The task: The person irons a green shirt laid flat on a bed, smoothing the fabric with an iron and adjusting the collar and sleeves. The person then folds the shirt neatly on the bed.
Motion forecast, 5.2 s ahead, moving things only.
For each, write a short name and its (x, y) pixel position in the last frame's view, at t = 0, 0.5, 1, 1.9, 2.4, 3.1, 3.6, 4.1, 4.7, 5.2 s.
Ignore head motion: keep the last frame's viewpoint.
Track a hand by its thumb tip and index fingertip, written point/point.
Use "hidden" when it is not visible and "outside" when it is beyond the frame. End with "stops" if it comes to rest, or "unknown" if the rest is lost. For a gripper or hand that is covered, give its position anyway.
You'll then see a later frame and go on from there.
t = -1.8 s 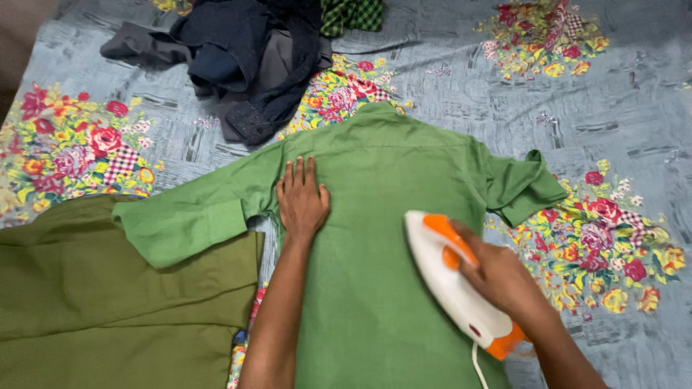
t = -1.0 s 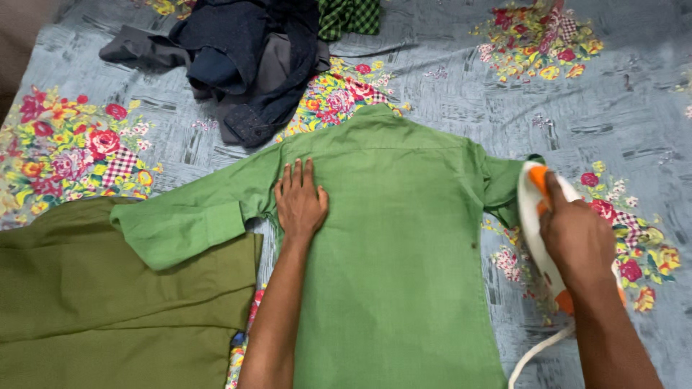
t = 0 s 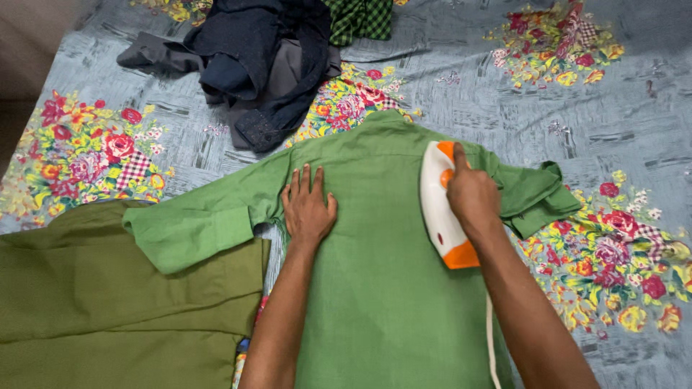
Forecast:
white and orange iron: (451, 203) (458, 199) (375, 199) (421, 203) (471, 218) (470, 222) (469, 223) (453, 259) (483, 319) (503, 345)
left hand: (330, 195)/(318, 167) (330, 196)/(316, 165) (338, 178)/(328, 150) (339, 177)/(327, 147) (339, 175)/(328, 145) (339, 175)/(328, 146) (347, 185)/(344, 154) (393, 271)/(387, 238) (378, 306)/(365, 273) (359, 323)/(343, 290)
right hand: (458, 175)/(459, 144) (458, 168)/(463, 135) (371, 172)/(366, 142) (426, 175)/(421, 142) (476, 195)/(476, 158) (475, 201)/(478, 161) (470, 200)/(474, 163) (453, 235)/(457, 195) (487, 293)/(480, 254) (505, 324)/(494, 278)

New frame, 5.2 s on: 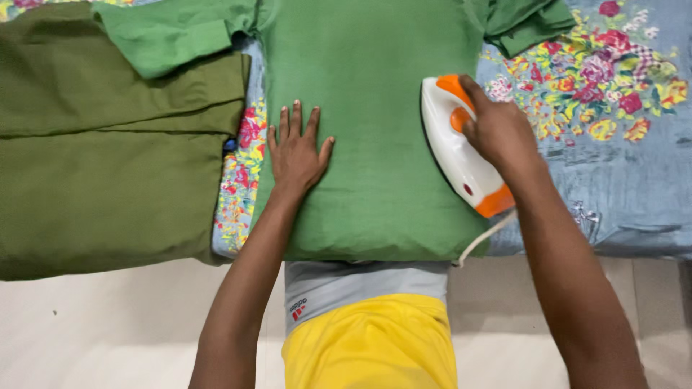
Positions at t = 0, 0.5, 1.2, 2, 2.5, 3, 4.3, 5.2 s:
white and orange iron: (467, 145) (463, 146) (427, 155) (368, 219) (397, 224) (357, 157) (322, 1) outside
left hand: (331, 139)/(315, 107) (326, 141)/(309, 108) (307, 150)/(295, 120) (298, 152)/(289, 122) (300, 151)/(290, 122) (303, 153)/(287, 115) (293, 20)/outside (298, 19)/outside
right hand: (472, 122)/(466, 76) (459, 128)/(461, 91) (424, 146)/(412, 119) (361, 234)/(352, 218) (396, 231)/(377, 203) (344, 136)/(339, 91) outside outside

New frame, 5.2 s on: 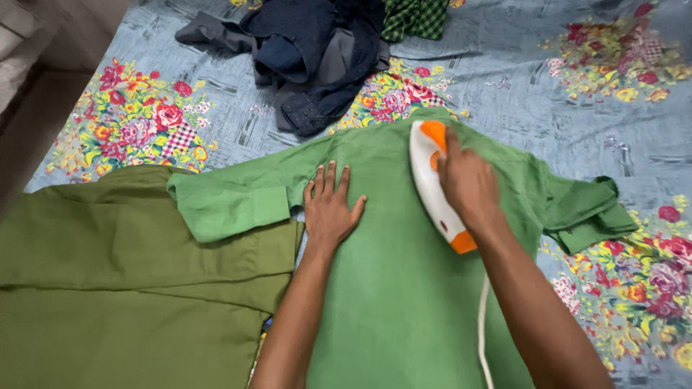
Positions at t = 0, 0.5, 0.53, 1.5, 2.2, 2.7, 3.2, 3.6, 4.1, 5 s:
white and orange iron: (444, 186) (464, 174) (468, 175) (502, 191) (543, 222) (520, 265) (539, 327) (567, 370) outside outside
left hand: (363, 199)/(345, 167) (362, 198)/(346, 167) (362, 198)/(345, 167) (361, 199)/(346, 168) (361, 201)/(349, 169) (410, 279)/(393, 238) (379, 291)/(357, 255) (377, 289)/(356, 255) (369, 313)/(352, 278) (350, 316)/(338, 285)
right hand: (440, 162)/(451, 130) (472, 139)/(477, 114) (474, 142)/(480, 116) (517, 160)/(527, 132) (561, 189)/(573, 164) (533, 233)/(550, 203) (559, 305)/(547, 261) (574, 345)/(571, 311) outside/(559, 368) outside/(422, 377)

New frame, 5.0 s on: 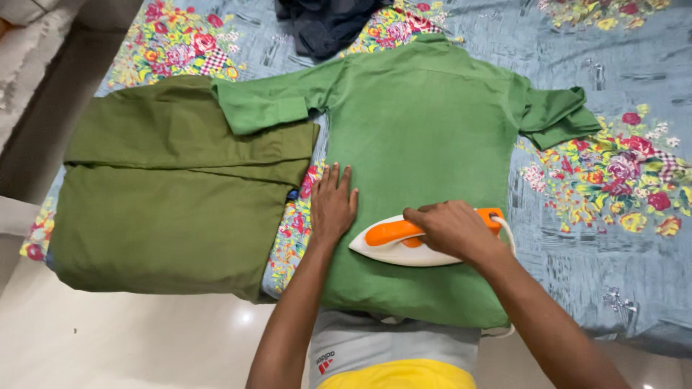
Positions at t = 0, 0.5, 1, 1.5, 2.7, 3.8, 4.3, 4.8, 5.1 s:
white and orange iron: (425, 238) (399, 278) (462, 251) (487, 290) (500, 252) (387, 271) (426, 249) (407, 182) (404, 164)
left hand: (356, 190)/(347, 166) (355, 191)/(346, 168) (359, 189)/(347, 165) (360, 190)/(349, 166) (418, 214)/(418, 186) (338, 221)/(341, 204) (339, 218)/(343, 201) (363, 161)/(360, 137) (359, 149)/(352, 125)
right hand: (419, 235)/(412, 217) (395, 281)/(389, 272) (459, 250)/(457, 231) (490, 291)/(486, 266) (505, 227)/(502, 192) (378, 289)/(347, 264) (428, 239)/(415, 199) (400, 160)/(397, 129) (396, 141)/(390, 110)

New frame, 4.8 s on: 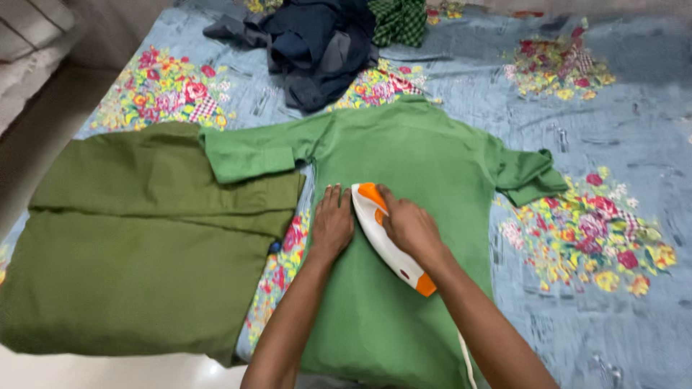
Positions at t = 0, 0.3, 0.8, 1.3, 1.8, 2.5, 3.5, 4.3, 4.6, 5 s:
white and orange iron: (393, 237) (389, 219) (381, 202) (400, 179) (404, 145) (391, 143) (401, 161) (391, 166) (393, 176) (388, 188)
left hand: (348, 211)/(346, 188) (345, 200)/(338, 176) (348, 197)/(338, 172) (349, 198)/(337, 170) (356, 148)/(344, 123) (339, 146)/(338, 126) stops
right hand: (385, 216)/(383, 185) (381, 196)/(375, 167) (381, 179)/(378, 151) (396, 160)/(399, 129) (401, 125)/(403, 99) (386, 129)/(380, 103) (399, 152)/(385, 129) (387, 163)/(373, 139) (391, 173)/(371, 152) (380, 189)/(363, 163)

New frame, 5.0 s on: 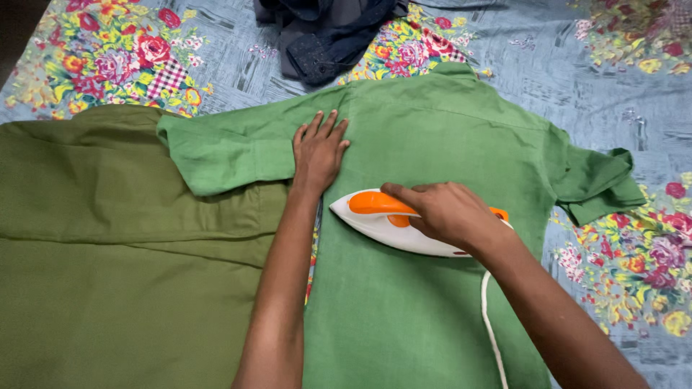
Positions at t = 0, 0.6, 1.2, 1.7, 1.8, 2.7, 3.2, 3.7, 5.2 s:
white and orange iron: (413, 223) (403, 238) (404, 270) (405, 287) (402, 285) (396, 302) (389, 320) (404, 342) outside
left hand: (346, 143)/(345, 120) (362, 178)/(363, 147) (358, 183)/(364, 158) (363, 200)/(369, 177) (365, 202)/(370, 177) (356, 231)/(358, 200) (356, 228)/(358, 203) (358, 229)/(360, 204) (359, 297)/(365, 264)
right hand: (403, 222)/(381, 186) (394, 229)/(371, 198) (398, 263)/(374, 231) (398, 281)/(372, 248) (387, 281)/(367, 248) (386, 295)/(364, 265) (380, 315)/(356, 281) (401, 337)/(369, 297) outside/(342, 357)

